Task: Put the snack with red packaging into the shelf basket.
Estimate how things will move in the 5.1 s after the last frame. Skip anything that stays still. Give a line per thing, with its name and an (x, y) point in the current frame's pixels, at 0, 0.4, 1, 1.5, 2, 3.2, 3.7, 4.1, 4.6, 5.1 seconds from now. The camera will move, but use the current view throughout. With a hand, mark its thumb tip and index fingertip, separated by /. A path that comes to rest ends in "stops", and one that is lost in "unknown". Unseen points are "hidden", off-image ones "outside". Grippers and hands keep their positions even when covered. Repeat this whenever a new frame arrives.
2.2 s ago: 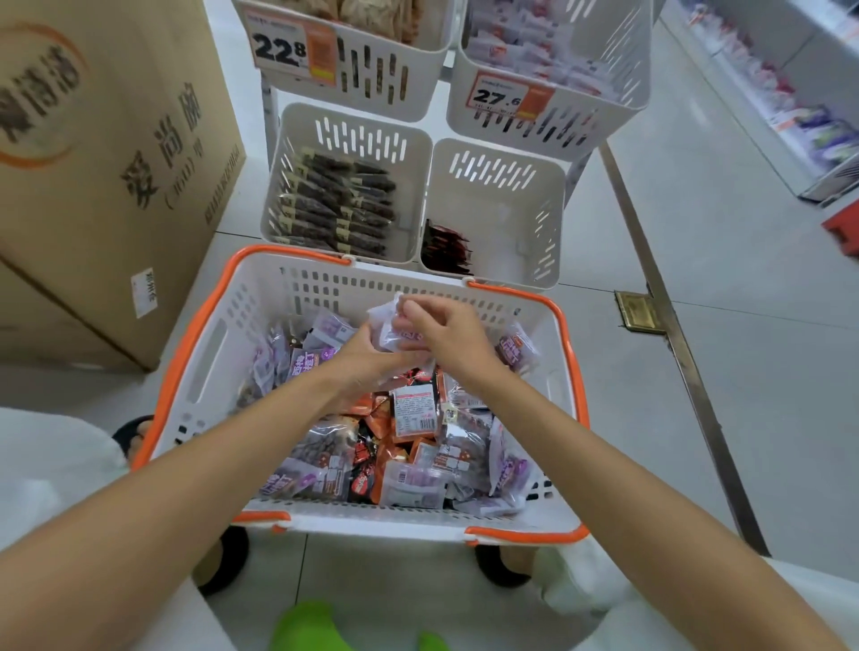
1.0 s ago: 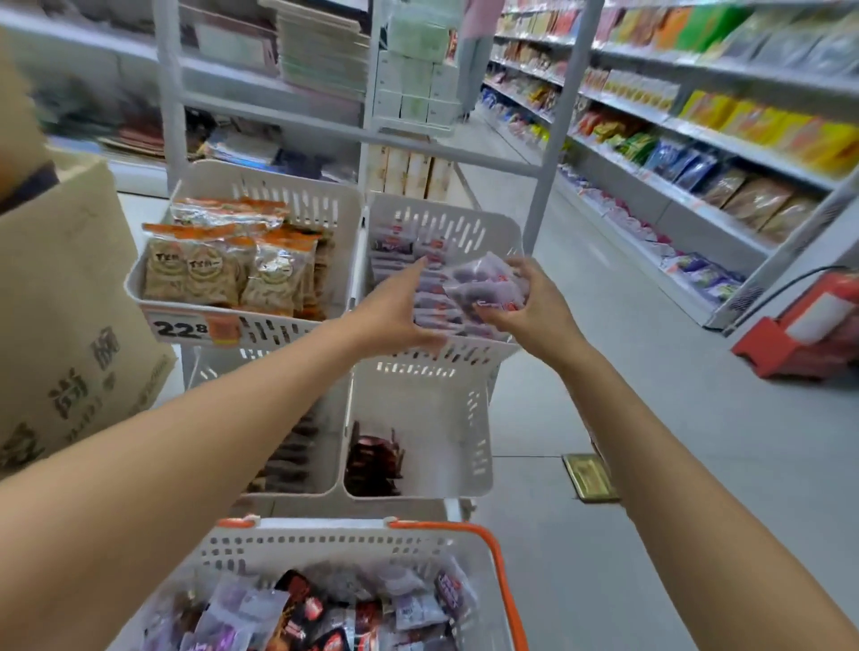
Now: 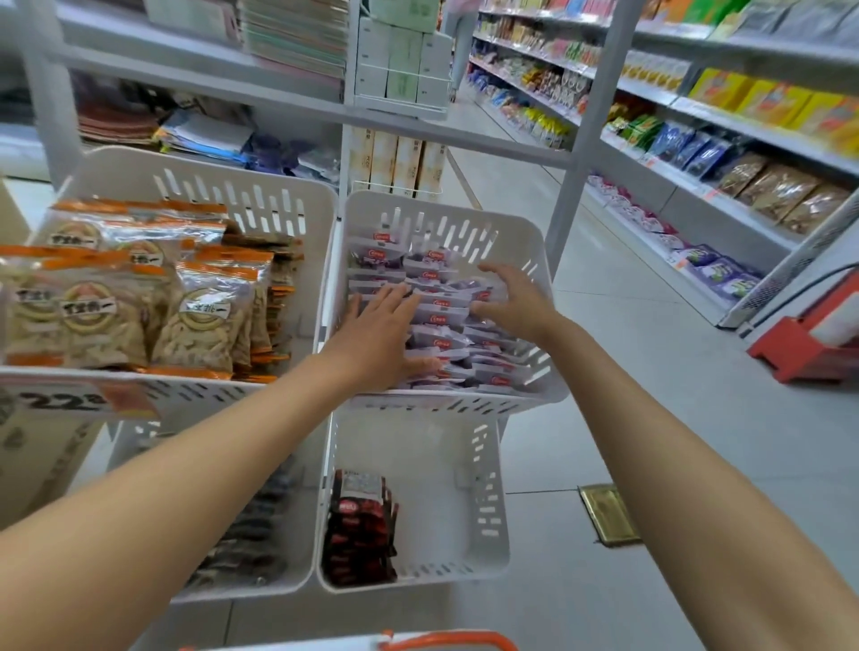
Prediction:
purple snack packets: (472, 290) (471, 327) hidden hidden hidden hidden hidden hidden hidden hidden
purple snack packets: outside outside outside outside outside (379, 385) (514, 241) (479, 251) (483, 260) (483, 260)
left hand: (439, 358)/(418, 285) (378, 532)/(366, 462) outside outside outside (403, 427)/(377, 375) (457, 369)/(435, 263) (437, 376)/(411, 277) (442, 358)/(413, 270) outside/(294, 648)
right hand: (471, 306)/(480, 268) (456, 548)/(449, 497) outside outside outside (432, 428)/(464, 363) (498, 265)/(526, 222) (472, 259)/(481, 242) (482, 268)/(493, 230) outside

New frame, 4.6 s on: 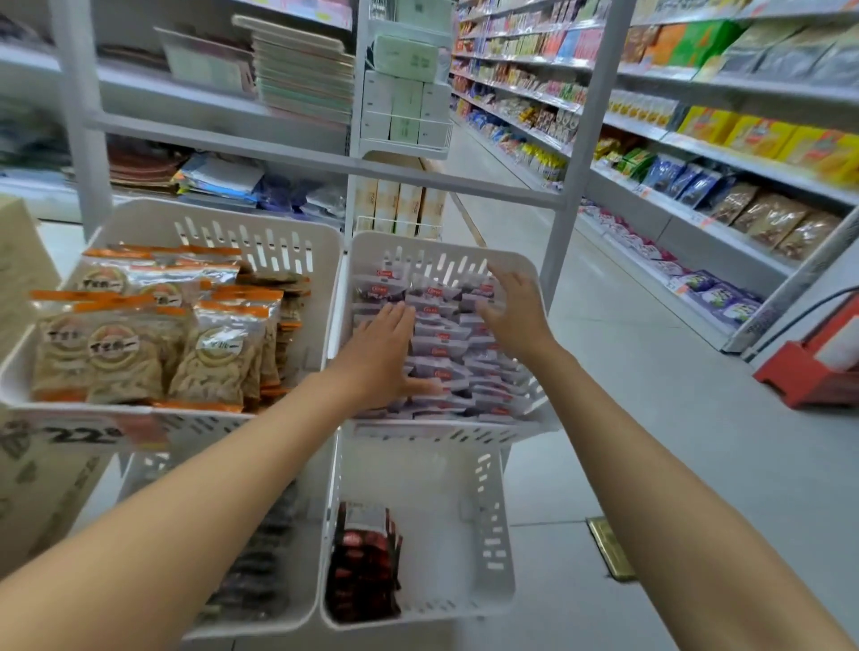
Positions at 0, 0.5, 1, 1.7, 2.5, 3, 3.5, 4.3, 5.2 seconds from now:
purple snack packets: hidden hidden outside outside (307, 645) (361, 411) (380, 315) stops
left hand: (442, 388)/(414, 304) outside outside outside (281, 640)/(303, 617) (370, 413)/(389, 407) (374, 382)/(336, 303) outside outside
right hand: (480, 300)/(490, 265) outside outside outside outside/(307, 645) (361, 393)/(417, 313) (380, 315)/(410, 274) outside outside

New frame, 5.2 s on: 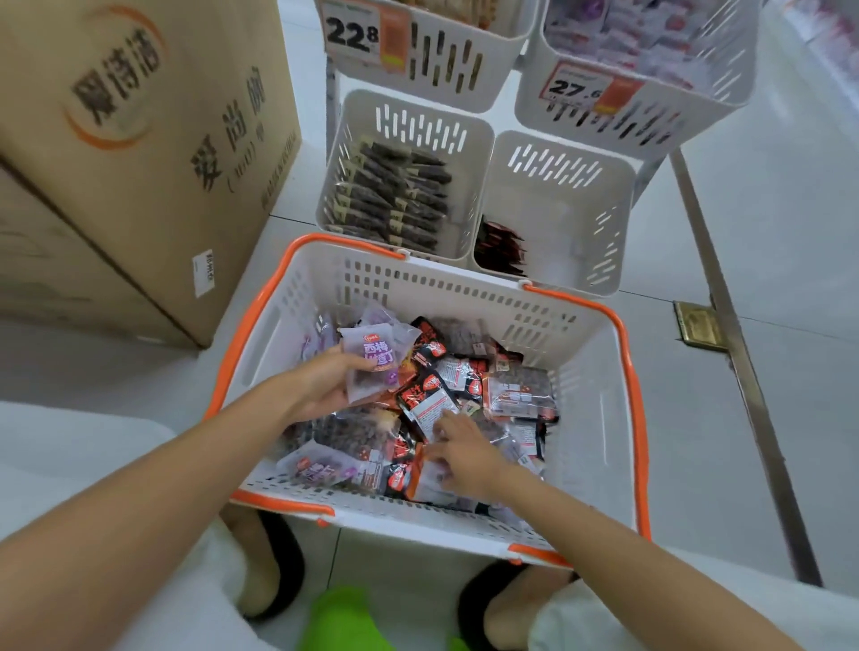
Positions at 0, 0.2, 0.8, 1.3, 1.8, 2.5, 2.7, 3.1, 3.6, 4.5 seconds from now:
purple snack packets: (374, 356) (358, 356) (403, 324) (445, 273) outside (584, 12) stops
purple snack packets: hidden hidden hidden hidden hidden hidden hidden (532, 515) (460, 419) (313, 310)
left hand: (382, 371)/(394, 356) (367, 365)/(375, 351) (409, 320)/(412, 313) (459, 250)/(457, 271) (579, 33)/outside (550, 91)/(554, 28) (510, 242)/(510, 204) (449, 380)/(451, 351) (460, 442)/(470, 415) (337, 315)/(347, 313)
right hand: (443, 478)/(438, 465) (429, 403)/(441, 402) (416, 329)/(416, 294) (442, 279)/(461, 231) outside (593, 68)/(633, 14) (528, 278)/(524, 247) (507, 512)/(531, 501) (467, 370)/(454, 406) (347, 326)/(340, 316)

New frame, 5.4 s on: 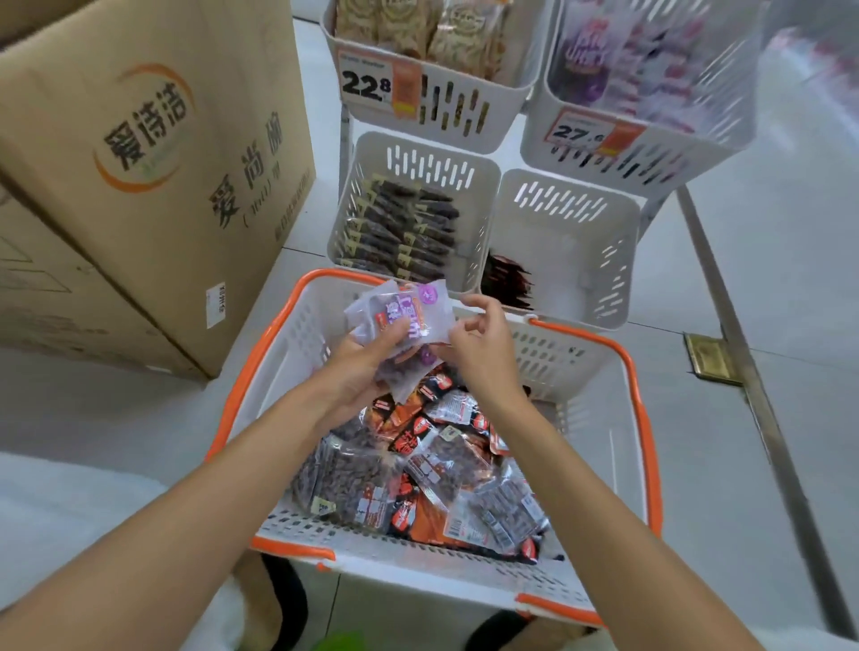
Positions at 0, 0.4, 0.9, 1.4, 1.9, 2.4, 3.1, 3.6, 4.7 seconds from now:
purple snack packets: (404, 319) (465, 293) (643, 104) (642, 54) (648, 81) stops
purple snack packets: hidden hidden (394, 369) (394, 369) (394, 369) (394, 369) (334, 304) (270, 281) (658, 143)
left hand: (409, 326)/(421, 332) (449, 250)/(490, 281) (660, 40)/(659, 101) (604, 87)/outside (605, 90)/outside (390, 299)/(371, 252) (326, 306)/(332, 289) (277, 280)/(285, 277) (695, 66)/(625, 98)
right hand: (449, 331)/(455, 304) (476, 304)/(494, 306) (649, 70)/(656, 66) (631, 20)/(661, 22) (635, 76)/(719, 21) (446, 353)/(446, 331) (335, 318)/(321, 306) (348, 372)/(337, 347) (652, 121)/(629, 122)

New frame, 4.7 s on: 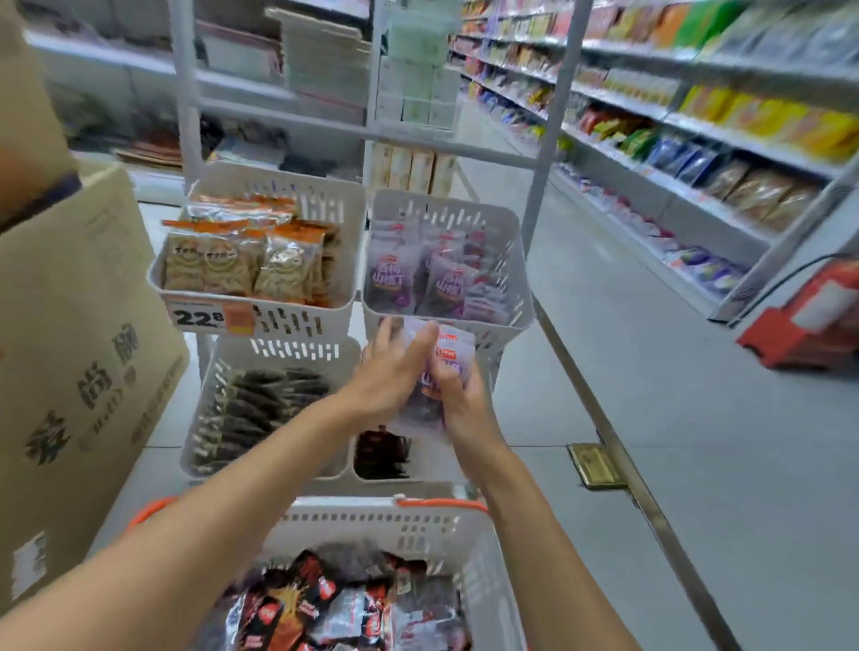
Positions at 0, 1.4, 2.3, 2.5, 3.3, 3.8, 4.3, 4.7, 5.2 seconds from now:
purple snack packets: (438, 365) (484, 266) stops
clear packets of dark dried fruit: hidden hidden outside outside outside (242, 649) (262, 473) (236, 398) (223, 416)
left hand: (436, 322)/(417, 317) (451, 306)/(448, 254) outside/(251, 628) outside/(268, 637) outside/(227, 631) (255, 625)/(258, 611) (259, 456)/(239, 444) (227, 405)/(213, 380) (215, 464)/(200, 428)
right hand: (424, 354)/(415, 347) (483, 271)/(498, 238) outside outside/(348, 639) outside/(406, 589) (363, 611)/(386, 520) (270, 479)/(323, 426) (232, 410)/(276, 358) (244, 440)/(274, 383)

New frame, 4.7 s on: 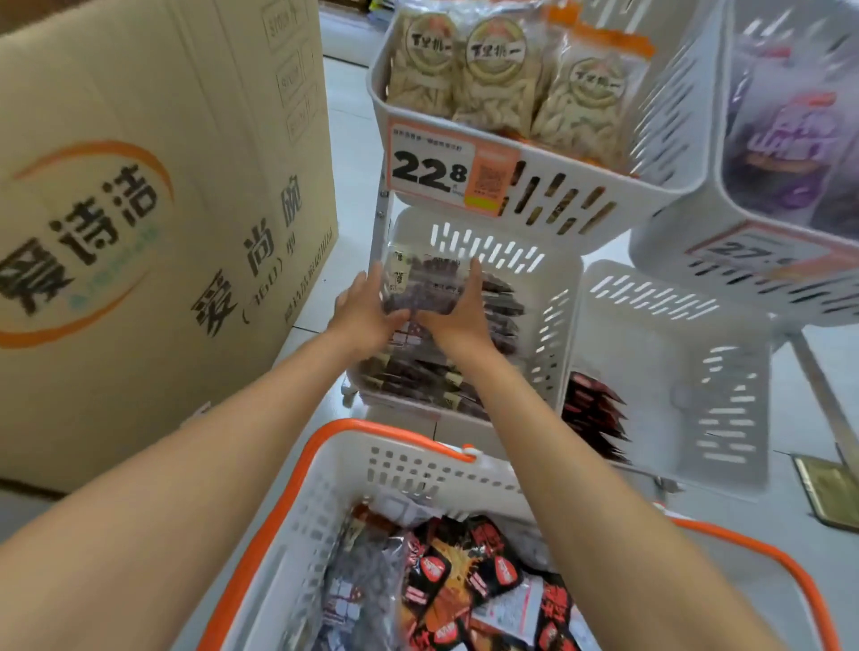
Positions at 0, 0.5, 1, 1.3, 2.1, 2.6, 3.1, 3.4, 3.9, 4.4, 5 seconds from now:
clear packets of dark dried fruit: (423, 298) (427, 325) (427, 325) (427, 325) (427, 325) (427, 325) (427, 325) (427, 325) hidden hidden hidden
clear packets of dark dried fruit: hidden hidden hidden outside (349, 619) (444, 594) (416, 450) (459, 576) (478, 360) (416, 340) (412, 373)
clear packet of dark dried fruit: hidden hidden outside outside outside (447, 593) (531, 473) (487, 602) (476, 370) (415, 352) (408, 387)
left hand: (408, 305)/(391, 268) (405, 385)/(385, 331) (374, 618)/(378, 546) outside/(397, 581) (341, 609)/(328, 557) (445, 534)/(424, 522) (394, 465)/(417, 408) (449, 479)/(428, 525) (443, 366)/(416, 299) (390, 362)/(352, 315) (321, 564)/(314, 476)
right hand: (417, 313)/(476, 255) (447, 364)/(495, 293) outside outside/(463, 609) outside (478, 520)/(471, 515) (529, 476)/(534, 443) (497, 583)/(509, 539) (476, 367)/(493, 340) (417, 367)/(467, 318) outside

